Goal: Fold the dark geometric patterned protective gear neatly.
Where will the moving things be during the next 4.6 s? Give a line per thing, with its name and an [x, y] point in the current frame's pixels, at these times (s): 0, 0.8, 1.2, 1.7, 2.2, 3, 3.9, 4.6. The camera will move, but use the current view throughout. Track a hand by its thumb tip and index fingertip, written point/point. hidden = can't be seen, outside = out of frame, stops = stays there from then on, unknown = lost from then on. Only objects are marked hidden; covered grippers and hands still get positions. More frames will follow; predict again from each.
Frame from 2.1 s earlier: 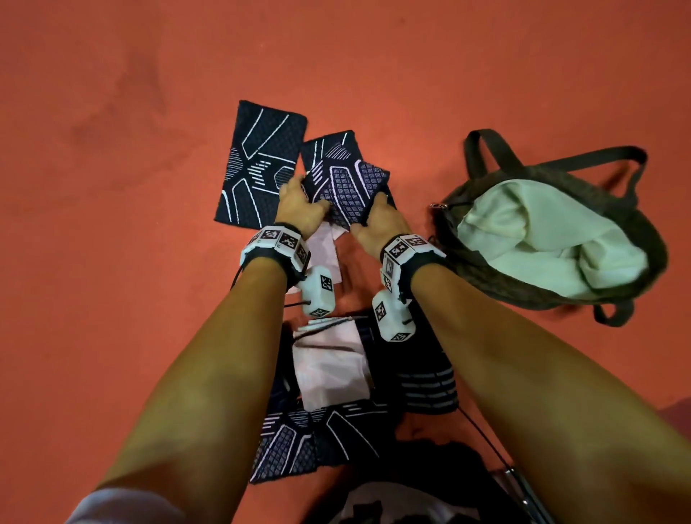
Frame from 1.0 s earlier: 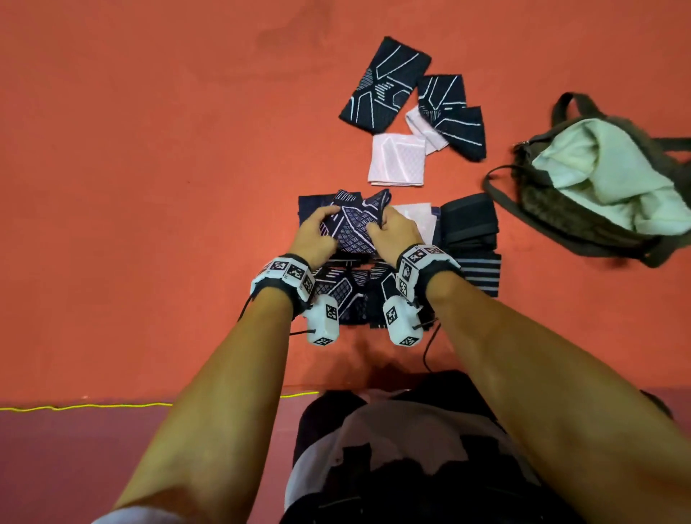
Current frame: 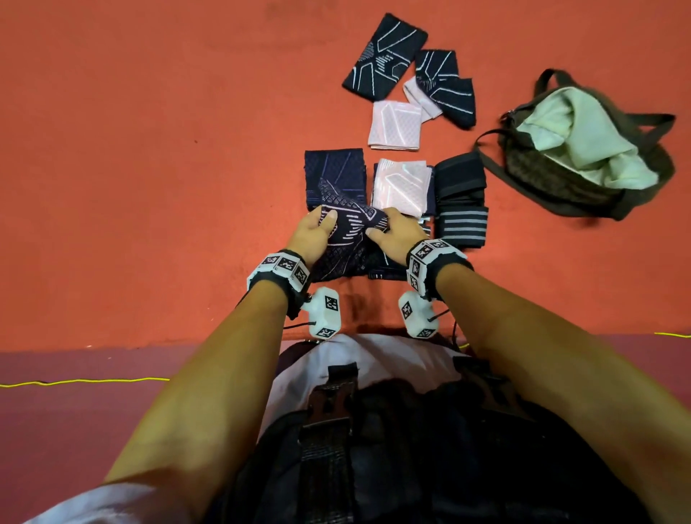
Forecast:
dark purple lattice-patterned sleeve: [350, 226] [350, 228] [348, 232] [349, 239] [350, 234] [338, 241] [340, 249] [340, 249]
left hand: [337, 212]/[346, 214] [331, 252]/[329, 223] [329, 243]/[329, 230] [330, 226]/[330, 221] [335, 229]/[331, 219] [324, 243]/[320, 234] [345, 211]/[349, 206] [409, 132]/[406, 118]
right hand: [368, 229]/[380, 220] [377, 223]/[371, 204] [368, 238]/[364, 218] [367, 222]/[370, 223] [370, 205]/[379, 213] [359, 236]/[357, 231] [371, 210]/[364, 207] [444, 127]/[444, 118]

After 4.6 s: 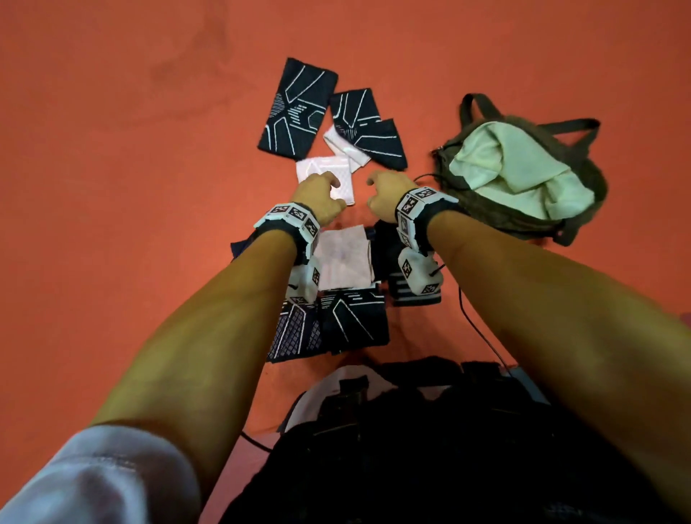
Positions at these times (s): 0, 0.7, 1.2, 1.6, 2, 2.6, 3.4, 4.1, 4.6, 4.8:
black sleeve with white lines: [366, 129] [369, 114] [364, 143] [339, 187] [312, 236] [278, 293] [270, 322] [278, 322] [287, 331] [289, 327]
left hand: [339, 201]/[333, 183] [361, 152]/[351, 124] [358, 136]/[352, 145] [322, 189]/[331, 182] [286, 249]/[294, 236] [263, 305]/[260, 276] [258, 315]/[257, 310] [258, 307]/[244, 296] [269, 324]/[256, 319] [266, 320]/[260, 321]
right hand: [374, 196]/[372, 181] [392, 166]/[392, 158] [382, 167]/[385, 155] [377, 194]/[378, 174] [337, 251]/[347, 222] [311, 280]/[292, 260] [293, 305]/[294, 296] [297, 299]/[308, 285] [313, 312]/[307, 292] [312, 312]/[303, 307]

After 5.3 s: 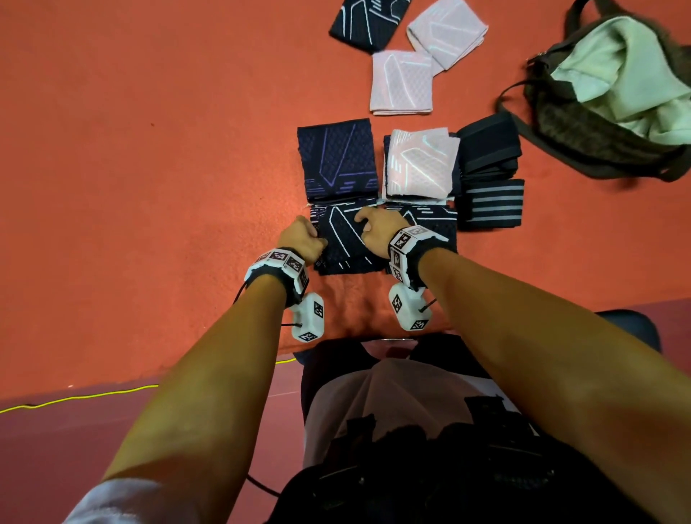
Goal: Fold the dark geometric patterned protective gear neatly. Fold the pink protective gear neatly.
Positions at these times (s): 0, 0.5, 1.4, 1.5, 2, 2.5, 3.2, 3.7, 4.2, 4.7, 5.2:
black sleeve with white lines: [347, 237] [349, 251] stops
pink protective sleeve: [402, 82] [402, 82] [402, 82] [402, 82] [402, 80] [405, 74] [386, 129] [364, 219] [358, 220] [370, 205] [370, 207]
left hand: [321, 242]/[315, 234] [333, 234]/[334, 228] [386, 106]/[391, 104] [389, 100]/[390, 97] [391, 91]/[390, 82] [372, 81]/[398, 65] [361, 143]/[358, 95] [343, 202]/[340, 205] [328, 215]/[345, 207] [346, 205]/[325, 186] [351, 213]/[345, 197]
right hand: [369, 232]/[356, 217] [359, 238]/[353, 219] [435, 109]/[430, 101] [433, 103]/[433, 96] [427, 95]/[421, 86] [434, 79]/[419, 61] [433, 121]/[396, 114] [399, 207]/[374, 202] [395, 200]/[387, 204] [402, 199]/[409, 184] [394, 200]/[388, 182]

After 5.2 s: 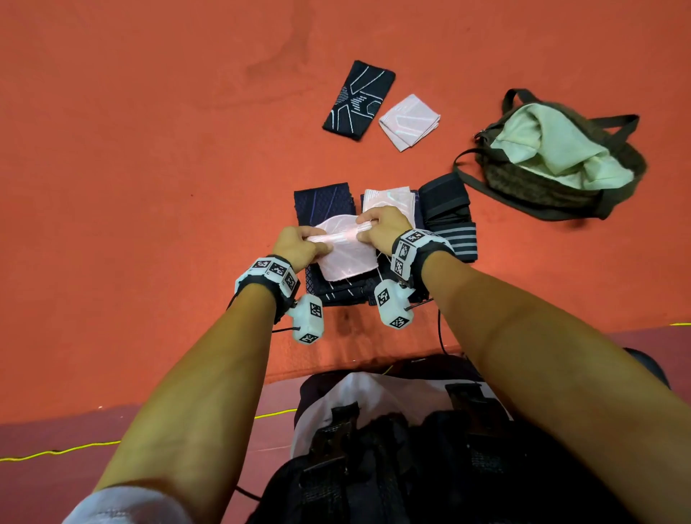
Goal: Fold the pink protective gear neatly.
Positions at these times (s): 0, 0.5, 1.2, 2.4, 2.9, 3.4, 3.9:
pink protective sleeve: [342, 243] [339, 245] [336, 252] [330, 270] [336, 266] stops
left hand: [328, 248]/[325, 237] [324, 234]/[318, 239] [331, 244]/[315, 233] [311, 271]/[302, 261] [319, 262]/[319, 257] [348, 193]/[349, 189] [386, 143]/[383, 138]
right hand: [360, 238]/[355, 224] [356, 223]/[355, 222] [352, 224]/[357, 222] [357, 261]/[348, 254] [348, 257]/[345, 249] [378, 192]/[374, 191] [410, 140]/[407, 137]

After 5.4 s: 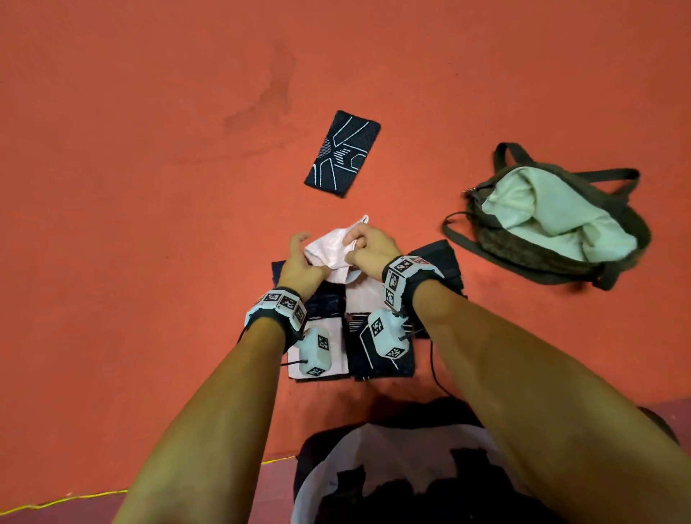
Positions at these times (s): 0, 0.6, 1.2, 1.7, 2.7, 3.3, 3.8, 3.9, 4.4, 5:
pink protective sleeve: [336, 250] [336, 319] [326, 329] [322, 335] [327, 345] [324, 347] [320, 342] [314, 335] [313, 330] [317, 339]
left hand: [331, 272]/[314, 239] [319, 346]/[323, 325] [337, 346]/[328, 340] [292, 347]/[293, 350] [291, 351]/[283, 338] [313, 370]/[312, 387] [308, 354]/[303, 368] [301, 344]/[292, 357] [295, 343]/[292, 338] [299, 347]/[294, 347]
right hand: [354, 261]/[345, 247] [358, 341]/[354, 311] [342, 359]/[342, 336] [348, 349]/[368, 330] [352, 349]/[344, 331] [337, 334]/[328, 315] [325, 319]/[328, 324] [325, 313]/[329, 320] [335, 323]/[324, 314] [338, 332]/[339, 325]

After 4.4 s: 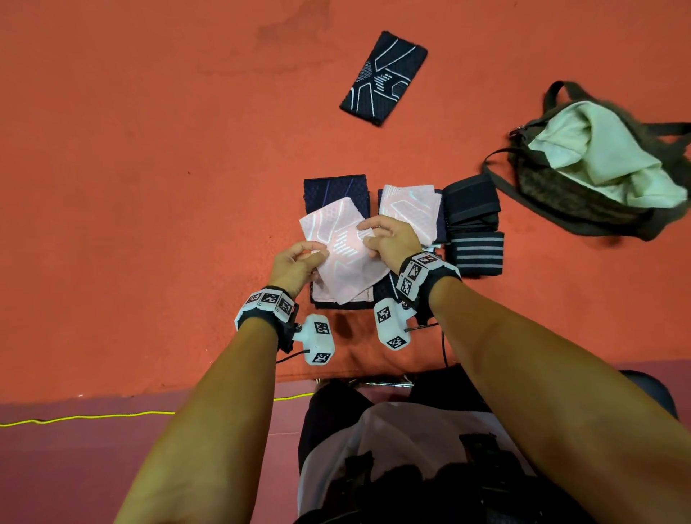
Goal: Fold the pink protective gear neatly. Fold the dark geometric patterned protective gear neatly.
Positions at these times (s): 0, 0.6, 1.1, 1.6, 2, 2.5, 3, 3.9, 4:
pink protective sleeve: [345, 247] [349, 256] [354, 269] [342, 274] [344, 273] [342, 282] stops
left hand: [326, 258]/[325, 252] [330, 263]/[327, 260] [332, 247]/[337, 242] [325, 280]/[312, 256] [330, 272]/[324, 264] [344, 230]/[352, 228] [368, 141]/[366, 134] [359, 115]/[355, 104] [360, 110]/[357, 109]
right hand: [369, 243]/[359, 231] [372, 251]/[373, 244] [377, 241]/[381, 243] [363, 264]/[369, 253] [366, 265]/[355, 255] [369, 233]/[357, 238] [408, 138]/[405, 133] [377, 112]/[379, 105] [379, 108]/[381, 107]

